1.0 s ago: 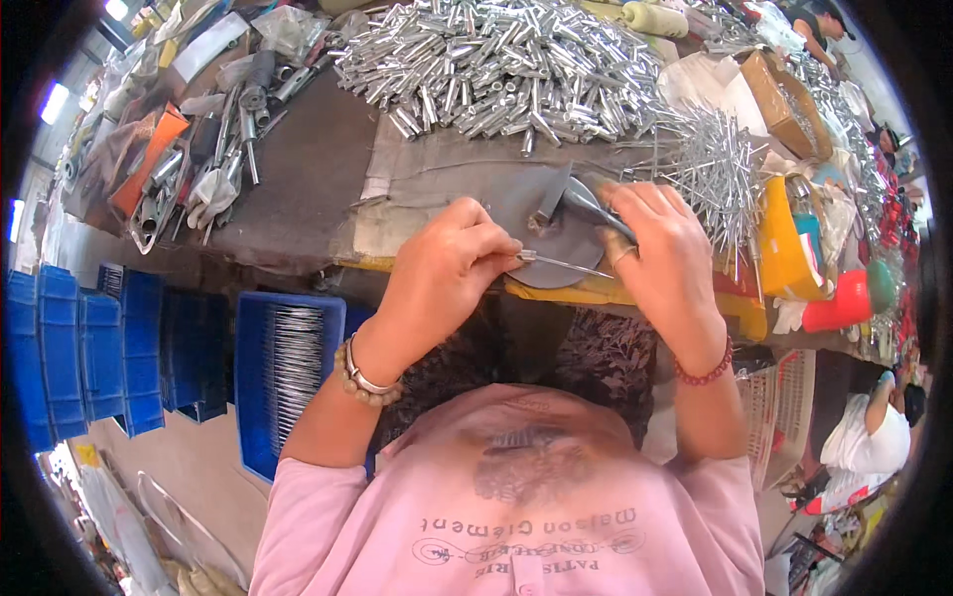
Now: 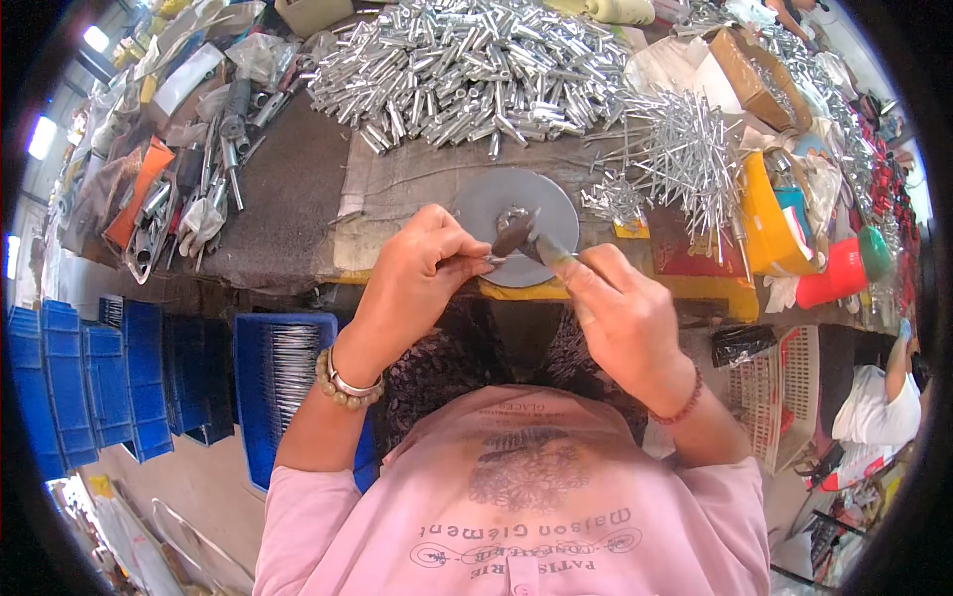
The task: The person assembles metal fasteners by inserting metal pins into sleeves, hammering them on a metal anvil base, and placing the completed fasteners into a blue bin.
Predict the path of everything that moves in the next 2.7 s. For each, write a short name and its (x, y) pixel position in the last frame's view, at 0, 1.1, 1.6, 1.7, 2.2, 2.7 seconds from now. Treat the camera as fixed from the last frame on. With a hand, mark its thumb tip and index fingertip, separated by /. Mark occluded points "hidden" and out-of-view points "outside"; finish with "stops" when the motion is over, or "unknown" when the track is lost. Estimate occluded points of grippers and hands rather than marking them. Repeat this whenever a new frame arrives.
dark metal hammer: (548, 250) (572, 228) stops
silver pin-and-sleeve fastener: (497, 261) (513, 270) (491, 295) (485, 298) (341, 353) (300, 420)
left hand: (481, 267)/(480, 251) (474, 273)/(480, 254) (467, 291)/(450, 247) (469, 297)/(451, 250) (328, 348)/(311, 336) (289, 408)/(276, 411)
right hand: (581, 293)/(550, 259) (559, 297)/(561, 286) (504, 361)/(508, 347) (499, 365)/(501, 348) (506, 347)/(495, 326) (499, 348)/(489, 333)

